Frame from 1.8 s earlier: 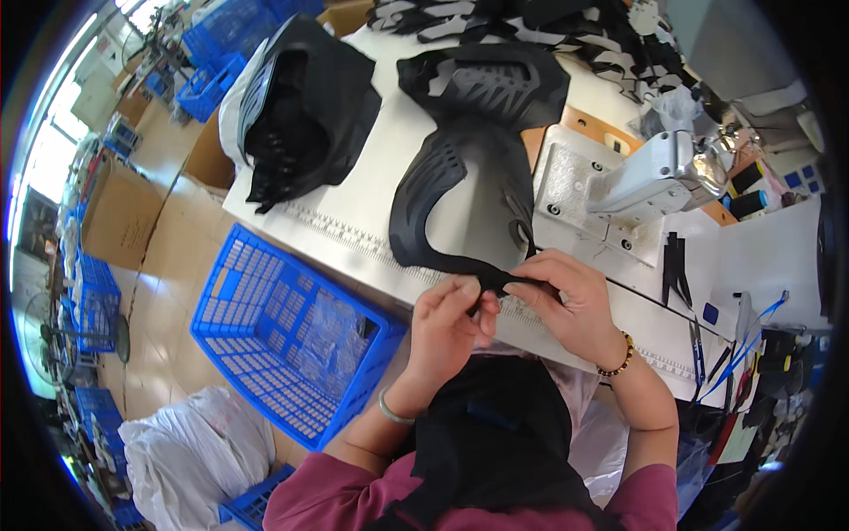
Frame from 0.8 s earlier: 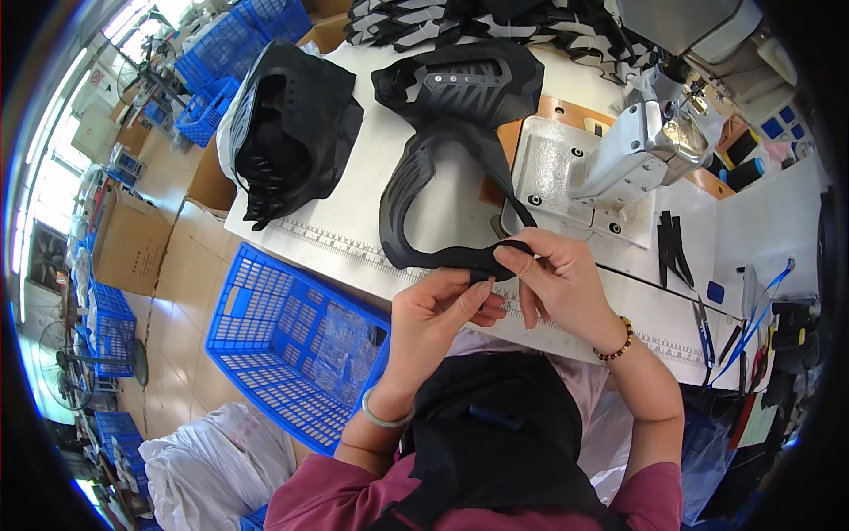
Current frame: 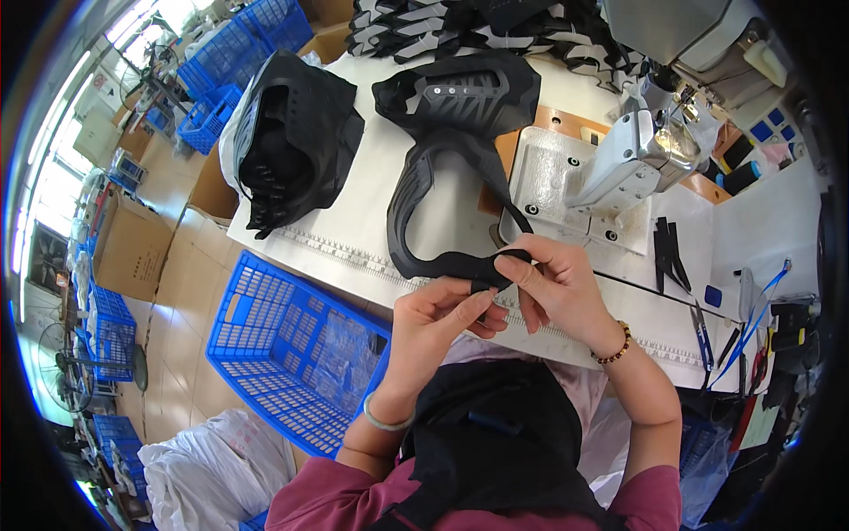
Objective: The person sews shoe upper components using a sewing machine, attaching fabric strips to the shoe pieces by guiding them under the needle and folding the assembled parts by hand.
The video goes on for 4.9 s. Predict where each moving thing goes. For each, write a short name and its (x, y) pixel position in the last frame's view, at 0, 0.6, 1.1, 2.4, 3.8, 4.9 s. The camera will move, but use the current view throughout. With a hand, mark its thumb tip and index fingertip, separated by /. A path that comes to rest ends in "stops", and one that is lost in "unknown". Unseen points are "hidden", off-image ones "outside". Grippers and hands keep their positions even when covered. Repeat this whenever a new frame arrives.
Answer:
black shoe upper: (444, 196) (452, 194) (488, 208) (555, 192) (618, 176) (616, 174)
left hand: (483, 297)/(490, 291) (480, 304)/(490, 299) (493, 287)/(484, 264) (549, 231)/(550, 218) (627, 138)/(621, 134) (617, 134)/(620, 130)
right hand: (504, 265)/(500, 280) (499, 282)/(492, 279) (515, 266)/(517, 248) (575, 273)/(560, 265) (653, 188)/(635, 192) (653, 201)/(641, 194)

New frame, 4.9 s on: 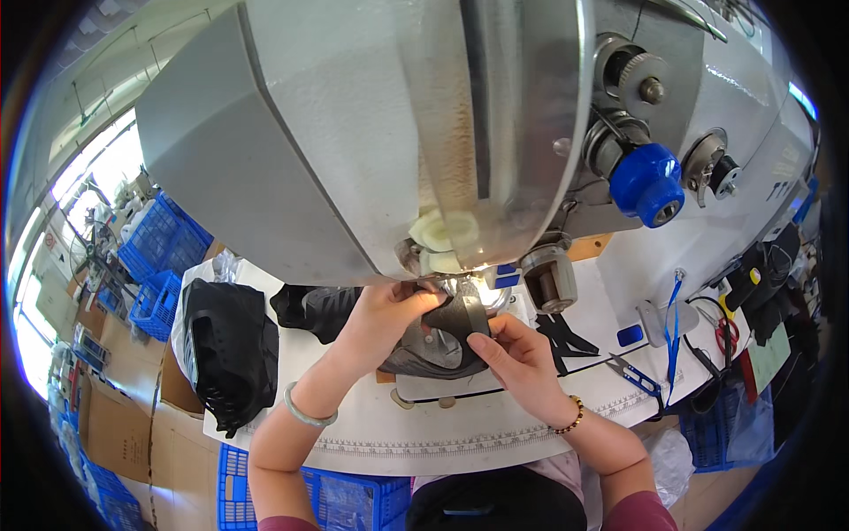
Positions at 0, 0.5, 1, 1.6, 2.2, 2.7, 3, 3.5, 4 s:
black shoe upper: (442, 335) (440, 339) (439, 339) (350, 383) (341, 391) (351, 397) (351, 404) (389, 421) (389, 424)
left hand: (434, 299)/(440, 290) (440, 300)/(447, 296) (444, 297)/(449, 295) (336, 404)/(337, 375) (326, 393)/(330, 375) (344, 409)/(347, 396) (348, 418)/(350, 406) (381, 440)/(389, 411) (378, 461)/(400, 455)
right hand: (478, 342)/(470, 338) (468, 361)/(472, 365) (480, 349)/(491, 335) (390, 384)/(367, 343) (382, 413)/(362, 418) (407, 424)/(379, 437) (400, 436)/(373, 438) (434, 423)/(445, 414) (434, 424)/(437, 418)

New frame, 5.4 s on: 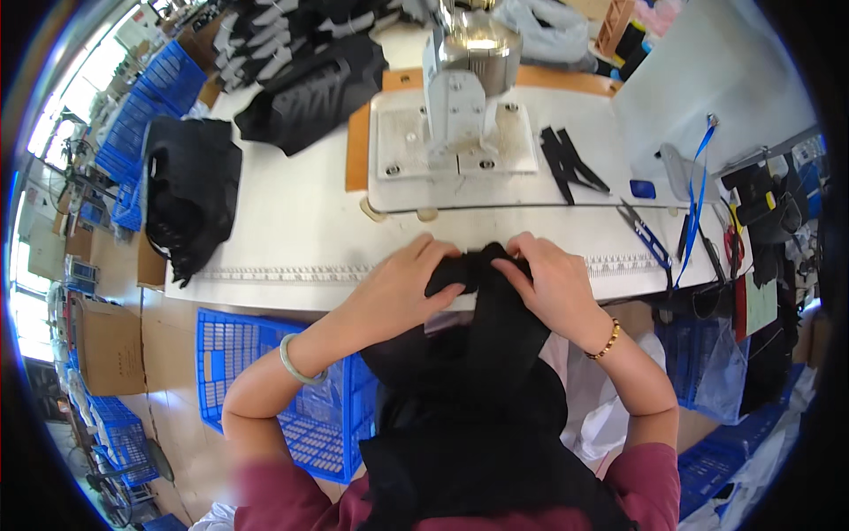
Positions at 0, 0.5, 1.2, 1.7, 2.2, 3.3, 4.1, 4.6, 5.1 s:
black shoe upper: (478, 312) (484, 319) (480, 315) (480, 312) (486, 309) (499, 309) (87, 144) (173, 184) (192, 184)
left hand: (454, 292)/(453, 258) (445, 288)/(464, 259) (459, 284)/(478, 246) (457, 280)/(472, 247) (453, 311)/(471, 295) (484, 271)/(465, 251) (123, 249)/(116, 234) (183, 281)/(168, 271) (146, 251)/(143, 231)
right hand: (503, 267)/(517, 253) (509, 269)/(525, 262) (527, 292)/(500, 278) (524, 297)/(496, 282) (527, 303)/(506, 276) (529, 266)/(530, 237) (203, 218)/(173, 207) (223, 243)/(207, 231) (231, 245)/(215, 233)

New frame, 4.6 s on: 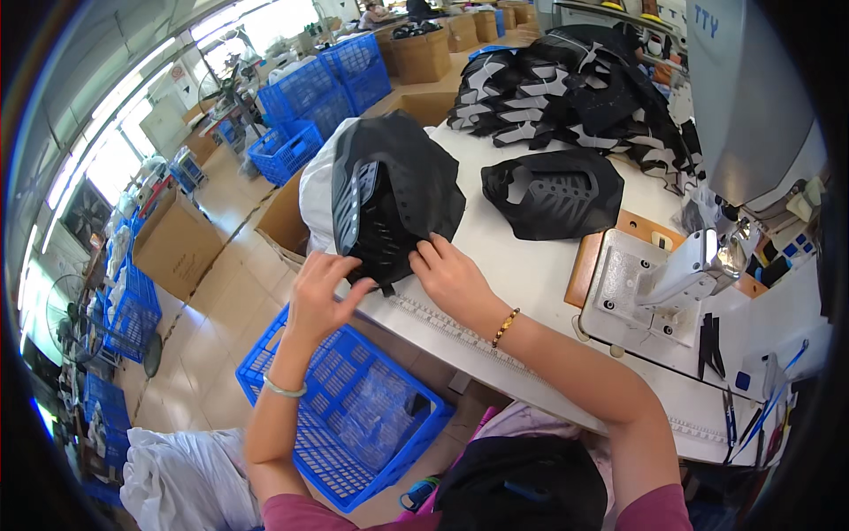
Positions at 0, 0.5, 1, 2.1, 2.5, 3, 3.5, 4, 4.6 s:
black shoe upper: (398, 186) (414, 200) stops
black shoe upper: (553, 192) (553, 192) (561, 187) (686, 275) (693, 274) (674, 263) (668, 269) stops
left hand: (365, 282)/(356, 265) (334, 226)/(341, 206) (547, 211)/(532, 176) (676, 238)/(670, 249) (685, 218)/(669, 234) (635, 283)/(648, 272) (670, 374)/(696, 364) (699, 374)/(712, 365) (702, 344)/(721, 335)
right hand: (426, 274)/(417, 254) (441, 284)/(433, 264) (598, 362)/(594, 346) (688, 324)/(672, 332) (708, 301)/(691, 305) (716, 359)/(721, 359) (723, 355)/(717, 350) (723, 369)/(726, 349) (713, 365)/(709, 362)

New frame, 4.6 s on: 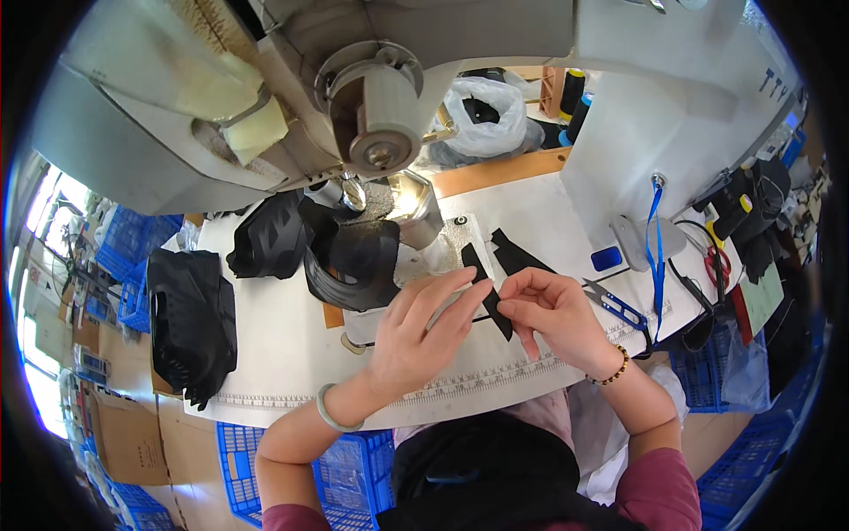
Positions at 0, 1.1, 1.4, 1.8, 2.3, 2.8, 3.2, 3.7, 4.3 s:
black shoe upper: (353, 259) (353, 259) (353, 259) (353, 259) (353, 259) (353, 259) (359, 266) (383, 263) (382, 267)
black fabric strip: (488, 295) (470, 313) (473, 297) (480, 300) (478, 309) (479, 314) (301, 270) (365, 224) (379, 225)
left hand: (463, 298)/(472, 280) (459, 311)/(457, 296) (457, 307)/(459, 301) (459, 309)/(463, 302) (452, 314)/(457, 314) (458, 325)/(459, 324) (274, 286)/(285, 290) (348, 228)/(351, 244) (363, 234)/(357, 247)
right hand: (504, 305)/(500, 301) (479, 308)/(479, 282) (494, 299)/(490, 275) (498, 316)/(490, 289) (489, 323)/(482, 297) (489, 326)/(483, 302) (394, 273)/(390, 257) (395, 277)/(408, 249) (394, 282)/(393, 228)

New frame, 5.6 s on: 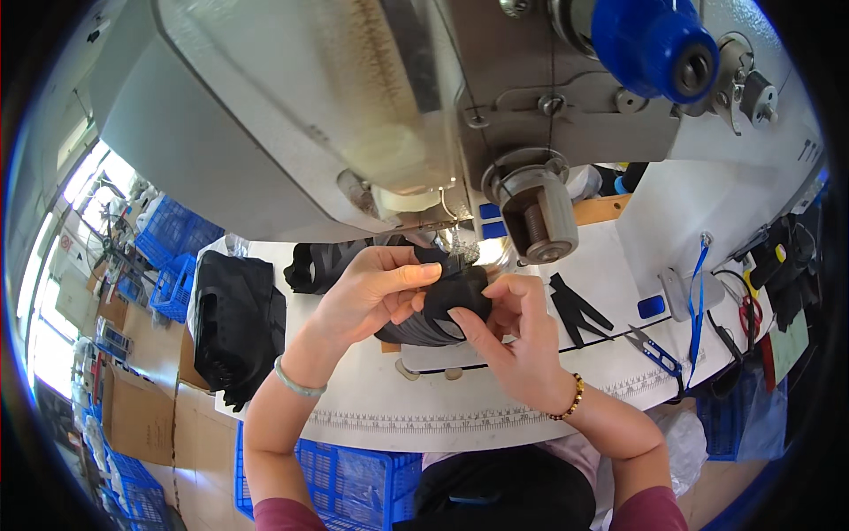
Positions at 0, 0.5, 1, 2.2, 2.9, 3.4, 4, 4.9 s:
black shoe upper: (444, 303) (445, 299) (441, 302) (440, 308) (430, 325) (350, 359) (339, 366) (344, 365)
black fabric strip: (452, 268) (456, 267) (455, 264) (457, 253) (449, 271) (344, 358) (354, 377) (371, 406)
left hand: (430, 259)/(428, 275) (436, 262)/(425, 280) (437, 259)/(437, 271) (433, 249)/(437, 253) (428, 263)/(424, 274) (290, 387)/(269, 373) (357, 397)/(366, 386) (359, 396)/(364, 381)
right hand: (456, 323)/(492, 291) (461, 318)/(491, 293) (462, 318)/(469, 274) (482, 310)/(501, 291) (479, 311)/(497, 298) (363, 359)/(367, 352) (342, 373)/(343, 355) (401, 421)/(364, 423)

